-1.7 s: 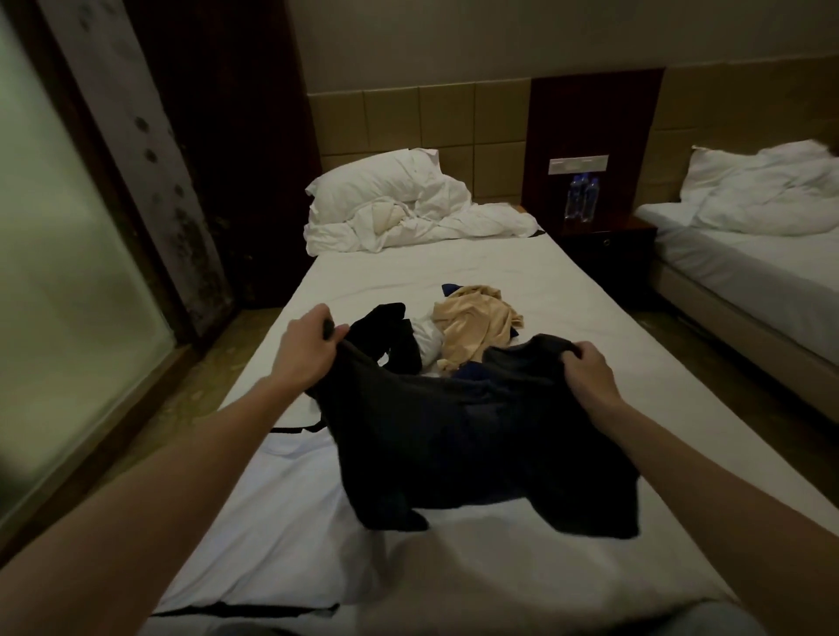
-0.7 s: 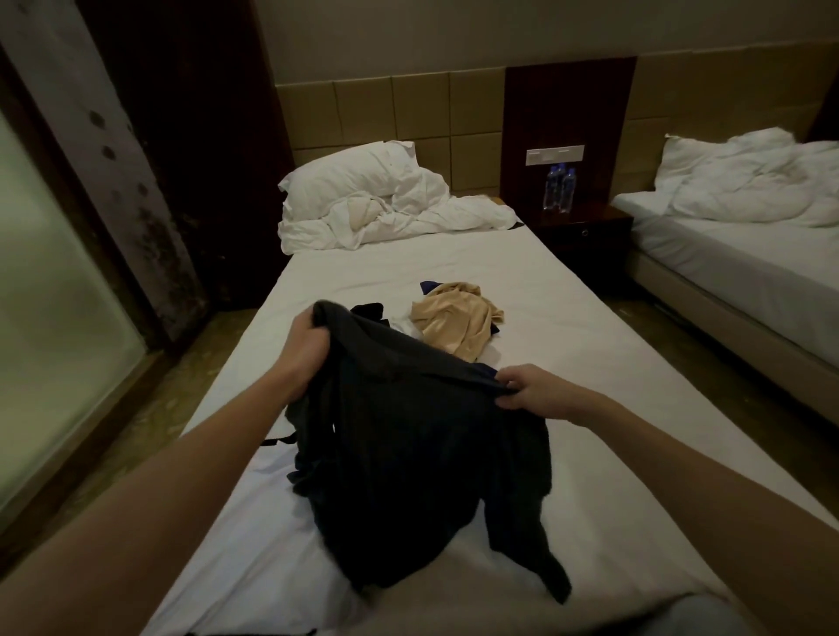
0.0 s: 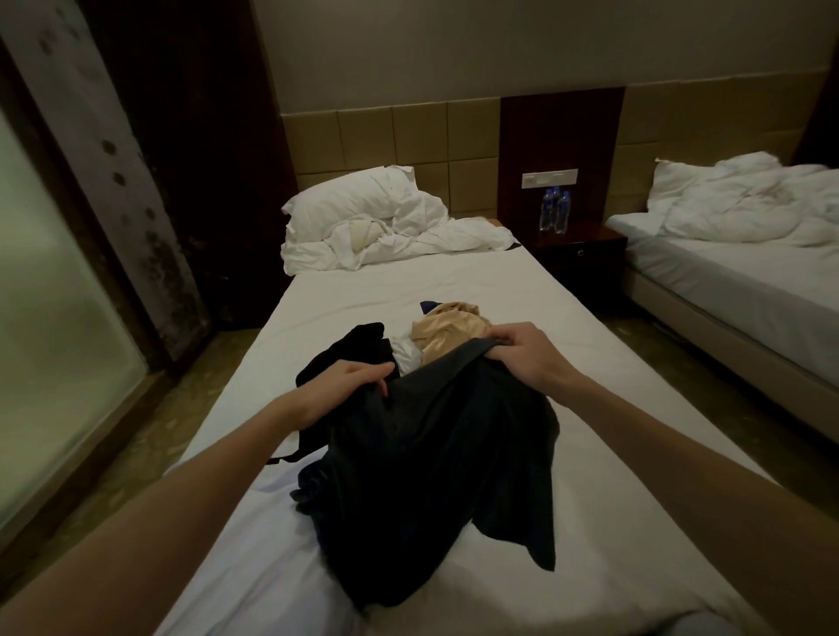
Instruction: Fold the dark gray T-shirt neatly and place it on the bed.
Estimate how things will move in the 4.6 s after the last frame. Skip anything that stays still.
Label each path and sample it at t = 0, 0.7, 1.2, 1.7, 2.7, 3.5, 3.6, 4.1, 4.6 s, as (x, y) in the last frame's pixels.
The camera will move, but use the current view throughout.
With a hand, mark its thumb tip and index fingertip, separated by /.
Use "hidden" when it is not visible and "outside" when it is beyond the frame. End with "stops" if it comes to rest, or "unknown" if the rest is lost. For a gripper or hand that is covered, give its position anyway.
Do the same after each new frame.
dark gray T-shirt: (426, 466) (425, 419) (488, 372) (508, 395) (453, 464) (458, 460) (450, 459) (460, 467) (471, 520)
left hand: (396, 367)/(386, 398) (339, 291)/(323, 322) (288, 92)/(302, 125) (349, 147)/(332, 191) (358, 362)/(358, 367) (313, 386)/(313, 391) (325, 380)/(324, 387) (411, 368)/(413, 378) (417, 589)/(386, 588)
right hand: (485, 350)/(472, 354) (550, 300)/(526, 293) (665, 86)/(658, 87) (620, 126)/(604, 136) (493, 363)/(497, 353) (493, 340)/(504, 350) (453, 360)/(466, 365) (501, 423)/(504, 416) (567, 557)/(602, 550)

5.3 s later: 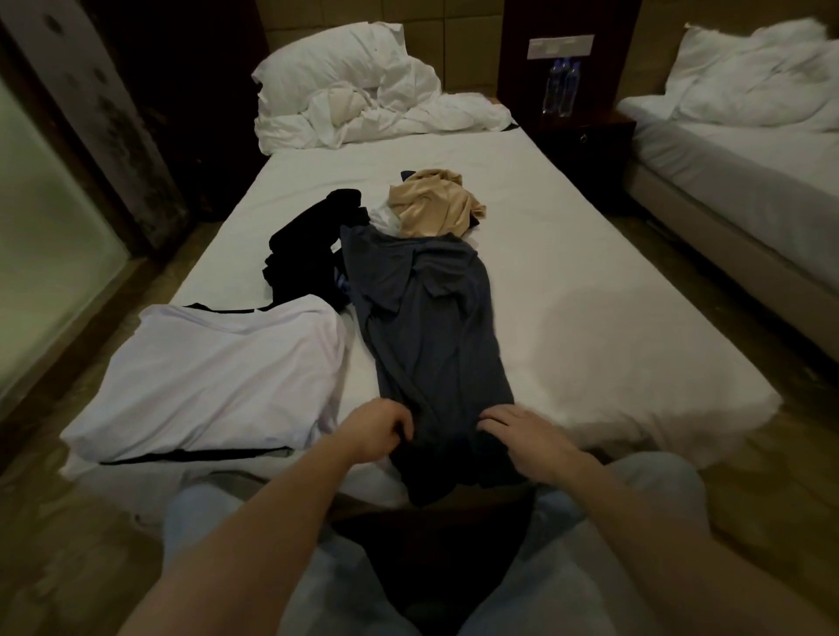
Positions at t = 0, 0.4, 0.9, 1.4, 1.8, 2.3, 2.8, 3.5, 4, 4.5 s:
dark gray T-shirt: (430, 348) (434, 345) (416, 294) (411, 271) (420, 297) (416, 277) (388, 261) (313, 324) (139, 352) (233, 379)
left hand: (390, 435)/(405, 439) (402, 464)/(424, 446) (381, 317)/(380, 322) (347, 232)/(349, 229) (355, 237)/(341, 220) (348, 229)/(350, 227) (294, 240)/(307, 219) (184, 242)/(187, 226) outside (162, 301)/(166, 297)
right hand: (510, 445)/(478, 421) (520, 470)/(489, 441) (478, 291)/(478, 300) (457, 210)/(449, 212) (446, 236)/(447, 238) (451, 228)/(453, 227) (442, 219)/(432, 203) (380, 257)/(372, 254) (221, 270)/(203, 240) (296, 291)/(307, 278)

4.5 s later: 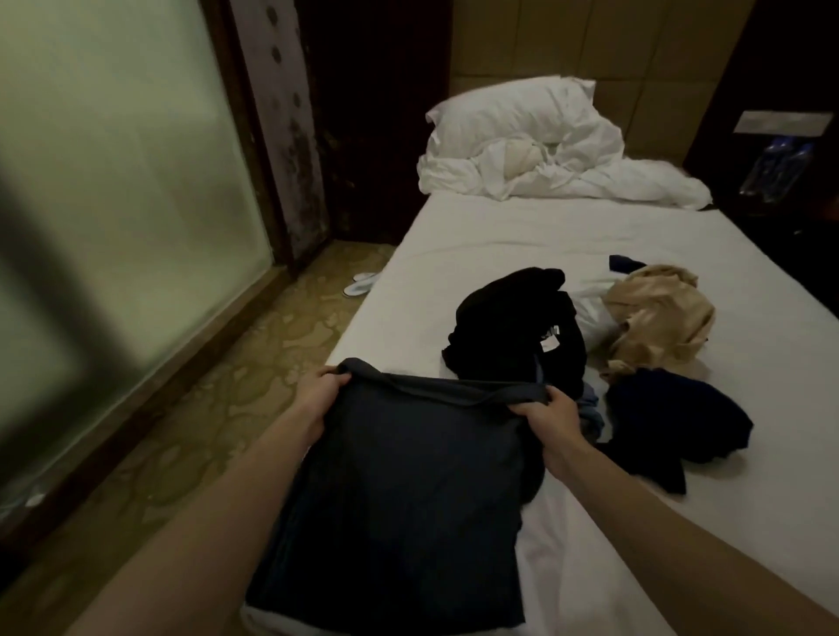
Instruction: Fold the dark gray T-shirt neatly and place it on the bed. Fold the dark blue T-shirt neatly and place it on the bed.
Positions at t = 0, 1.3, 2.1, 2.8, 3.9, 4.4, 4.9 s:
dark gray T-shirt: (406, 498) (345, 440) stops
dark blue T-shirt: (669, 420) (657, 416) (714, 483) (784, 484) outside (737, 481) (672, 510)
left hand: (350, 378)/(353, 371) (641, 427)/(634, 428) (694, 323)/(650, 318) (692, 322)/(704, 306) unknown
right hand: (508, 407)/(520, 391) (692, 404)/(677, 414) outside/(820, 393) outside unknown

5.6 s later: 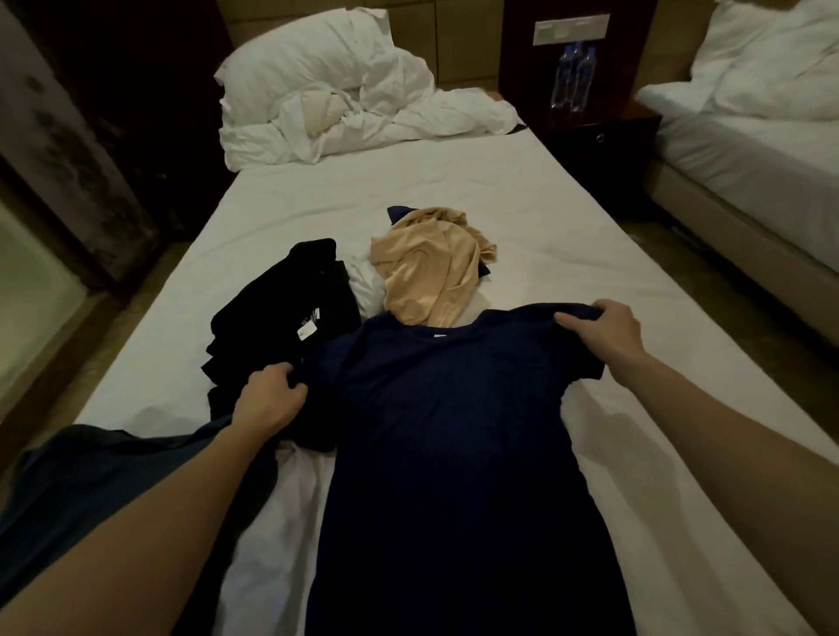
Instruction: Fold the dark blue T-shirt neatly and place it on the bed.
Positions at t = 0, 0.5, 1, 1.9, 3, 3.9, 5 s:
dark blue T-shirt: (459, 466) (470, 465) (470, 544) (468, 627) (453, 523) (453, 407) outside
left hand: (305, 386)/(297, 392) (402, 329)/(405, 323) (378, 529)/(349, 493) outside (370, 518)/(388, 507) (380, 352)/(383, 351) (14, 483)/outside
right hand: (555, 313)/(576, 326) (519, 367)/(499, 369) (543, 514)/(576, 517) outside (561, 494)/(550, 503) (495, 334)/(514, 332) (368, 400)/(370, 390)

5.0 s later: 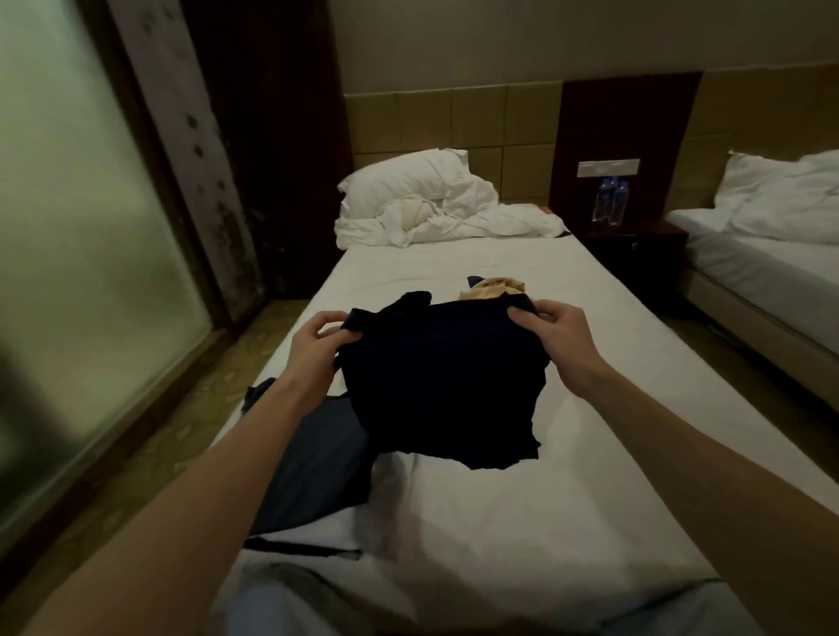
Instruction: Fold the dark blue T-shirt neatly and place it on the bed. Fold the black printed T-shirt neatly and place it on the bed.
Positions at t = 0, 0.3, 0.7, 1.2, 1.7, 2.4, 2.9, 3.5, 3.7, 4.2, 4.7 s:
dark blue T-shirt: (443, 380) (340, 413) (219, 426) (290, 438) (346, 455) stops
black printed T-shirt: (409, 300) (409, 300) (409, 300) (409, 300) (409, 300) (402, 326) (415, 322) (479, 325) (509, 335) (559, 401) (529, 407)
left hand: (358, 336)/(355, 321) (245, 319)/(246, 299) (174, 335)/(179, 321) (263, 378)/(272, 369) (338, 436)/(343, 413) (407, 361)/(410, 335) (409, 336)/(410, 326) (457, 324)/(454, 327) (514, 332)/(497, 348) (576, 324)/(583, 245) (526, 296)/(528, 299)
right hand: (508, 310)/(508, 307) (418, 312)/(417, 315) (336, 338)/(335, 340) (381, 378)/(389, 369) (349, 420)/(358, 399) (419, 358)/(427, 341) (455, 324)/(455, 333) (547, 274)/(545, 278) (591, 257)/(572, 252) (574, 285)/(543, 290) (574, 390)/(559, 371)

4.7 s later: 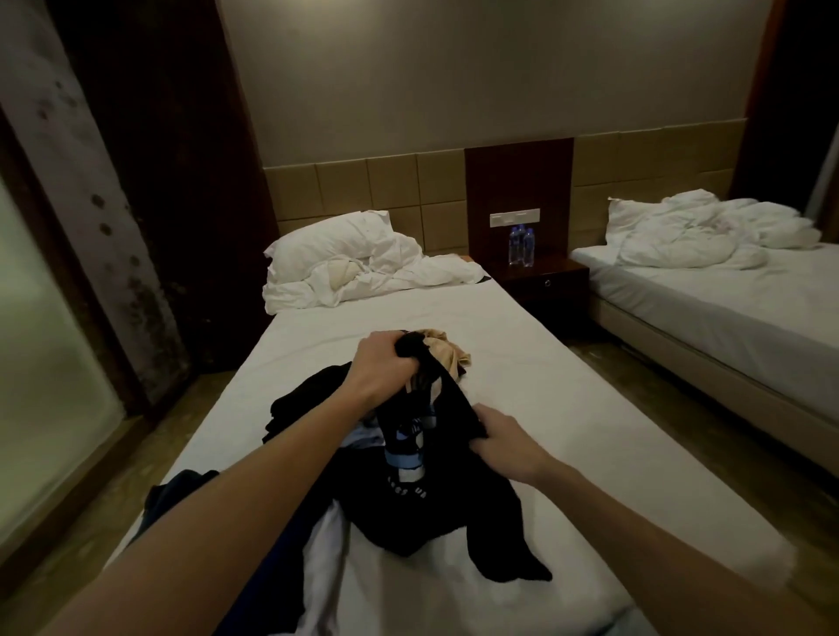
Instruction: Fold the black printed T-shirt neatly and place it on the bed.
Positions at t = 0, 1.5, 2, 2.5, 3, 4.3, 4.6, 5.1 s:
black printed T-shirt: (433, 466) (475, 414) (435, 430) (432, 453) (433, 462) (428, 475) (437, 482) (444, 545)
left hand: (415, 358)/(414, 362) (266, 179)/(276, 189) (343, 316)/(337, 325) (372, 394)/(368, 398) (363, 409)/(357, 395) (371, 406)/(356, 392) (405, 434)/(405, 423) (381, 595)/(357, 595)
right hand: (473, 441)/(458, 425) (596, 151)/(598, 172) (485, 305)/(489, 301) (464, 385)/(470, 392) (496, 403)/(498, 404) (461, 443)/(440, 443) (494, 464)/(479, 460) (534, 581)/(566, 585)

